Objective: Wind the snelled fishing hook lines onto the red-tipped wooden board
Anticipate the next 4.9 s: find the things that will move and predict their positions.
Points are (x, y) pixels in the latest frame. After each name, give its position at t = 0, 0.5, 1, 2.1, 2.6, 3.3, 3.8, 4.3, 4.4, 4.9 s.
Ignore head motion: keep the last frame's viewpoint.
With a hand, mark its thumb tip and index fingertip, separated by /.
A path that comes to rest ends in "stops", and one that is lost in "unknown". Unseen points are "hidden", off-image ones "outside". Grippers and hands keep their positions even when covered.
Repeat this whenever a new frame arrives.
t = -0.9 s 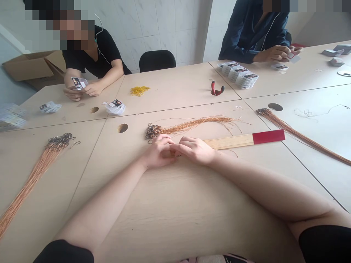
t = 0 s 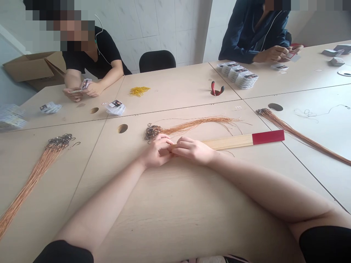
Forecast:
right hand: (178, 153)/(172, 153) (178, 151)/(175, 153) (179, 151)/(174, 153) (178, 151)/(170, 150) (179, 150)/(170, 149) (180, 149)/(172, 148) (181, 148)/(174, 148) (186, 156)/(171, 148) stops

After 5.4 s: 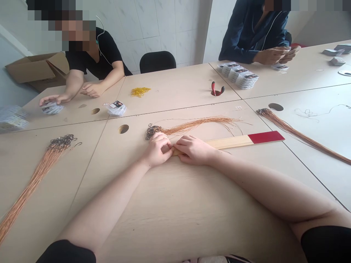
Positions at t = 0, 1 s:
left hand: (173, 149)/(171, 150) (171, 148)/(172, 143)
right hand: (182, 153)/(177, 153) (180, 150)/(172, 144)

